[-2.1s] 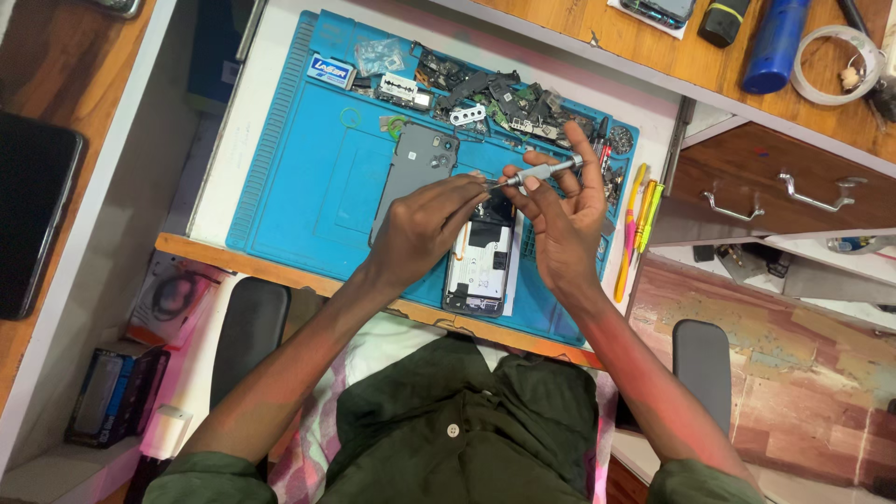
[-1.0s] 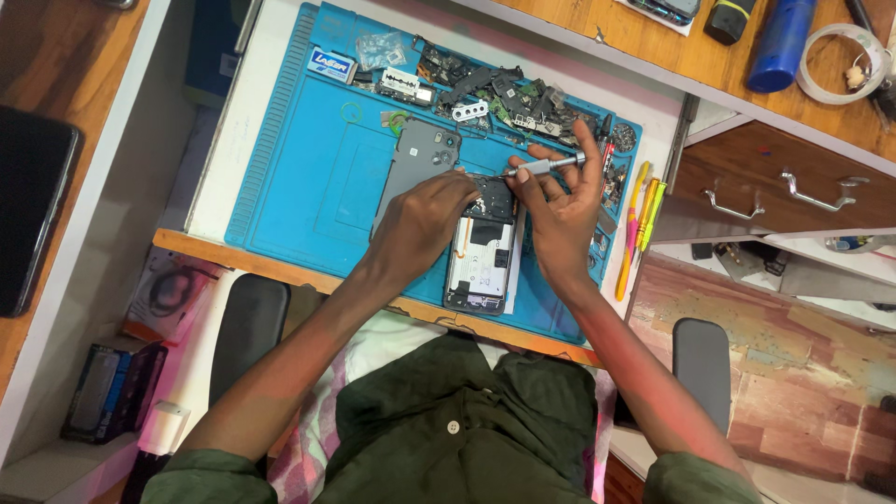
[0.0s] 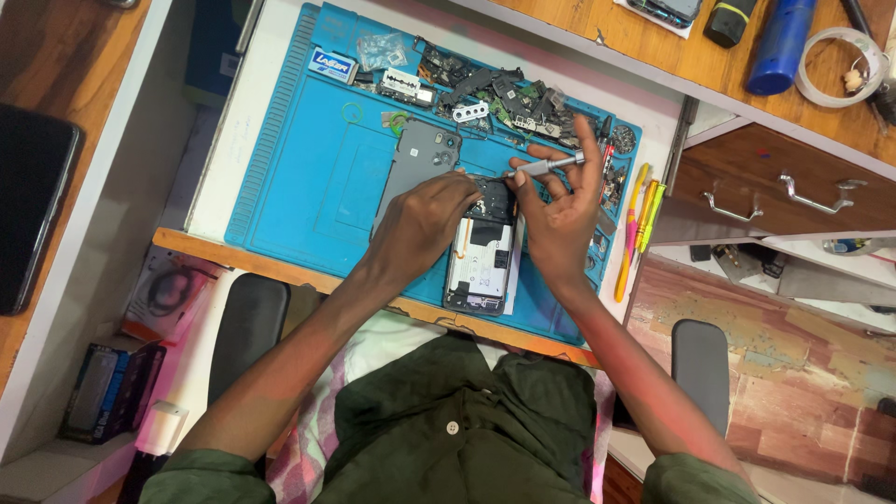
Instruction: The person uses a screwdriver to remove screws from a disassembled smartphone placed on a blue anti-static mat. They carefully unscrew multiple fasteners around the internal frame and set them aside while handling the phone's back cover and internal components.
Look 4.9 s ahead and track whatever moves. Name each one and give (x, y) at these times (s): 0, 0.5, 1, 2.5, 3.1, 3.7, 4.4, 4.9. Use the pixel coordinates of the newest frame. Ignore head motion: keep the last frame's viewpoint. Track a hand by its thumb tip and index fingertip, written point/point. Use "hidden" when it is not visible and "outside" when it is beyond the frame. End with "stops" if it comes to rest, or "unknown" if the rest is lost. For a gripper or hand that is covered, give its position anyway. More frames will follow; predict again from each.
silver precision screwdriver: (540, 167) (503, 173) (542, 161) stops
left hand: (473, 201)/(470, 191) (473, 204)/(472, 191) (474, 204)/(472, 193) (476, 208)/(477, 195) (477, 208)/(474, 196) (479, 214)/(484, 203) (457, 219)/(482, 204) (463, 220)/(482, 207)
right hand: (519, 178)/(581, 120) (525, 188)/(507, 131) (527, 164)/(574, 118) (520, 167)/(566, 115) (525, 169)/(570, 120) (521, 169)/(569, 117) (531, 168)/(572, 123) (531, 168)/(576, 120)

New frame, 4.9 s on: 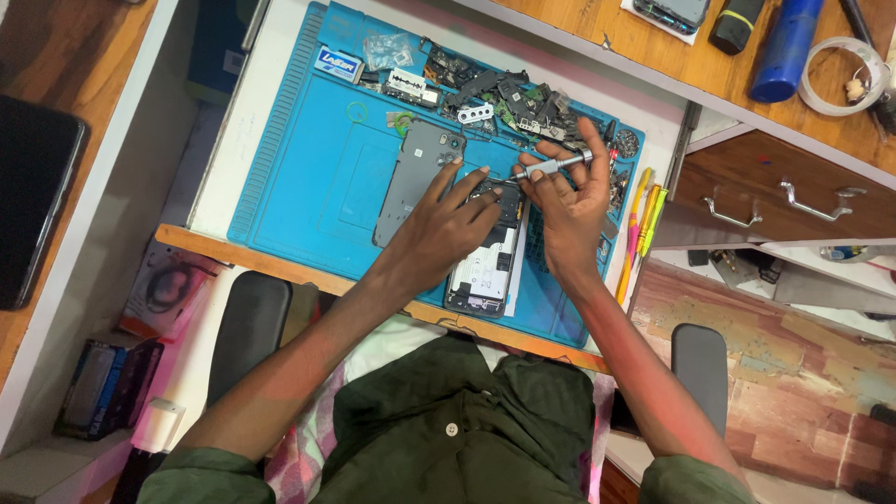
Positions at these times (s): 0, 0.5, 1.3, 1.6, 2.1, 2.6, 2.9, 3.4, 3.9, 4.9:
left hand: (468, 221)/(488, 209) (474, 215)/(488, 200) (481, 205)/(484, 184) (480, 206)/(485, 184) (473, 207)/(483, 184) (476, 209)/(482, 187) (474, 208)/(482, 188) (484, 206)/(484, 187) (474, 206)/(485, 184) (476, 202)/(478, 187)

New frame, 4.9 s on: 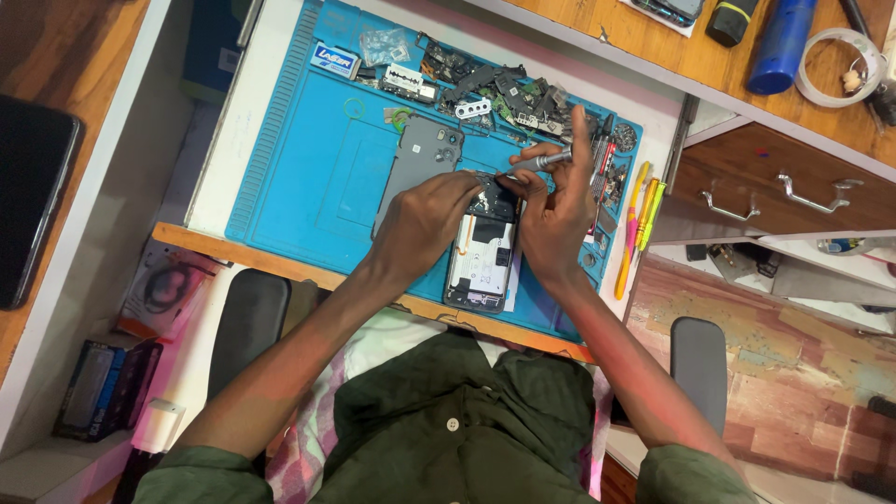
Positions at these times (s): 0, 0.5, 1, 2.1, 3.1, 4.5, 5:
silver precision screwdriver: (536, 162) (545, 148) (543, 141) (522, 154) (617, 244) (607, 223) (564, 196)
left hand: (473, 198)/(475, 182) (475, 199)/(477, 183) (480, 205)/(481, 192) (478, 195)/(475, 179) (578, 271)/(572, 265) (570, 254)/(567, 244) (522, 227)/(521, 211)
right hand: (540, 175)/(578, 113) (525, 144)/(583, 98) (511, 144)/(570, 92) (495, 163)/(540, 110) (633, 257)/(627, 209) (616, 221)/(617, 174) (574, 194)/(565, 144)

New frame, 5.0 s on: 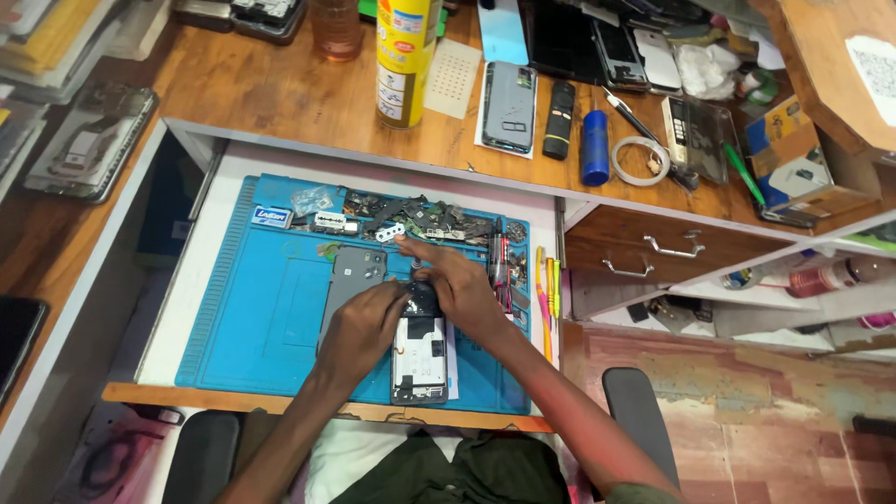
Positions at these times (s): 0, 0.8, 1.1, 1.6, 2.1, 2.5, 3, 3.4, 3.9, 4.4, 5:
silver precision screwdriver: (419, 272) (414, 258) (418, 254) (410, 255) (467, 235) (449, 253) (447, 255) (448, 254) (447, 258) (449, 262) (476, 251)
left hand: (403, 301)/(400, 289) (400, 295)/(395, 286) (398, 294)/(394, 283) (398, 291)/(394, 281) (395, 293)/(391, 280) (403, 296)/(402, 277) (402, 296)/(401, 277) (400, 297)/(402, 277) (399, 297)/(399, 279) (395, 298)/(396, 281) (415, 333)/(424, 317)
right hand: (430, 268)/(404, 237) (434, 262)/(404, 230) (427, 262)/(403, 224) (429, 259)/(400, 225) (463, 237)/(491, 200) (440, 261)/(473, 214) (437, 265)/(471, 216) (439, 265)/(472, 216) (437, 268)/(472, 218) (439, 273)/(477, 221) (471, 258)/(501, 215)

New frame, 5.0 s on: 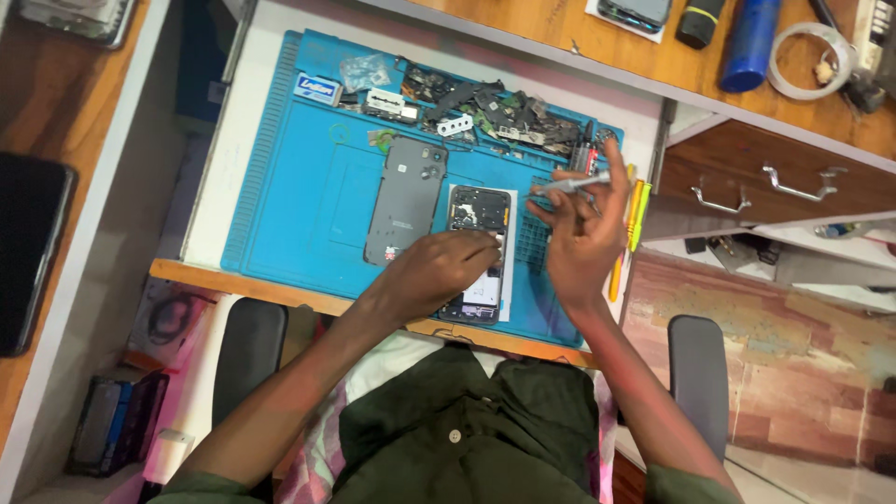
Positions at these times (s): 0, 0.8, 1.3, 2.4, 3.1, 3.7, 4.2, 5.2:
silver precision screwdriver: (568, 185) (535, 185) (525, 182) (524, 187) (548, 210) (544, 209) (568, 191) (556, 191)
left hand: (477, 268)/(491, 253) (475, 267)/(489, 253) (476, 268)/(487, 257) (474, 237)/(477, 218) (471, 238)/(476, 218) (467, 239)/(477, 217) (454, 240)/(476, 225) (483, 239)/(489, 223)
right hand: (559, 192)/(612, 143) (532, 191)/(554, 141) (535, 190)/(523, 142) (531, 198)/(522, 156) (527, 219)/(595, 164) (522, 220)/(584, 164) (548, 198)/(609, 152) (539, 198)/(597, 153)

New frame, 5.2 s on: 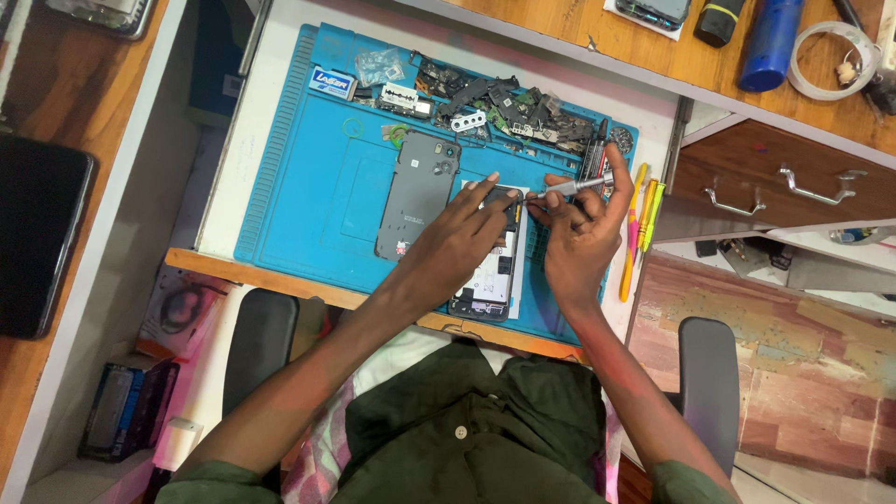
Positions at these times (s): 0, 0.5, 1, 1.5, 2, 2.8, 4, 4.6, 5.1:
silver precision screwdriver: (570, 188) (570, 190) (569, 189) (567, 190) (568, 190) (569, 189) (564, 198) (563, 209) (573, 187)
left hand: (494, 235)/(500, 218) (489, 234)/(496, 220) (491, 234)/(495, 225) (498, 233)/(501, 221) (502, 234)/(515, 195) (495, 230)/(510, 199) (493, 228)/(502, 212) (482, 226)/(499, 210) (495, 245)/(506, 233)
right hand: (552, 195)/(612, 150) (552, 196)/(611, 154) (553, 196)/(611, 153) (551, 196)/(606, 152) (551, 197)/(609, 154) (549, 195)/(607, 152) (555, 207)/(603, 162) (547, 215)/(612, 172) (557, 193)/(604, 147)

